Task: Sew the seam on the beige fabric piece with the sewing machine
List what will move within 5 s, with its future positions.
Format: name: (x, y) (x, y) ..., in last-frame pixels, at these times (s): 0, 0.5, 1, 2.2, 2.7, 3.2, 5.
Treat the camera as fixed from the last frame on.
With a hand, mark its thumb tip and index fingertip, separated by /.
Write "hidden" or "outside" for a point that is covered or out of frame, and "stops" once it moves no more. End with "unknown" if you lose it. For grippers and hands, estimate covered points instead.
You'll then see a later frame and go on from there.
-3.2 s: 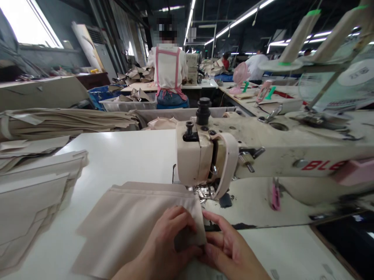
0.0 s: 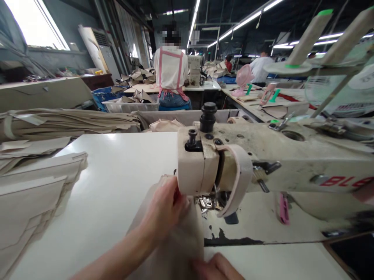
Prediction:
beige fabric piece: (169, 237) (163, 226) (163, 223) (163, 227) (166, 226) (165, 221) (154, 232)
left hand: (182, 204)/(183, 213) (193, 276)/(189, 274) (200, 268)/(191, 263) (199, 243)/(195, 260) (202, 271)/(203, 277) (187, 268)/(201, 260) (188, 274)/(198, 252)

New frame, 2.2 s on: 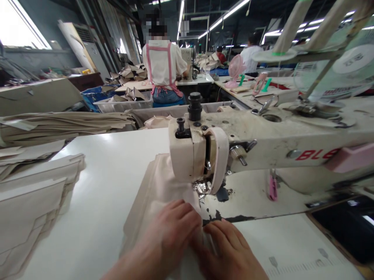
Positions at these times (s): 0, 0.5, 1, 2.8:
beige fabric piece: (164, 214) (166, 213) (165, 208) (156, 219)
left hand: (196, 222)/(194, 237) (201, 246)/(203, 252) (188, 245)/(200, 237) (188, 249)/(197, 232)
right hand: (205, 245)/(191, 240) (207, 255)/(198, 252) (207, 249)/(198, 240) (198, 217)/(195, 212)

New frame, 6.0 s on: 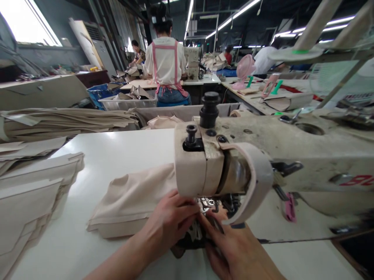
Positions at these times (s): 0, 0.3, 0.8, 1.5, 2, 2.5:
right hand: (217, 241)/(196, 215) (216, 242)/(197, 218) (216, 239)/(197, 215) (222, 240)/(202, 215) (220, 239)/(201, 213) (223, 234)/(200, 212)

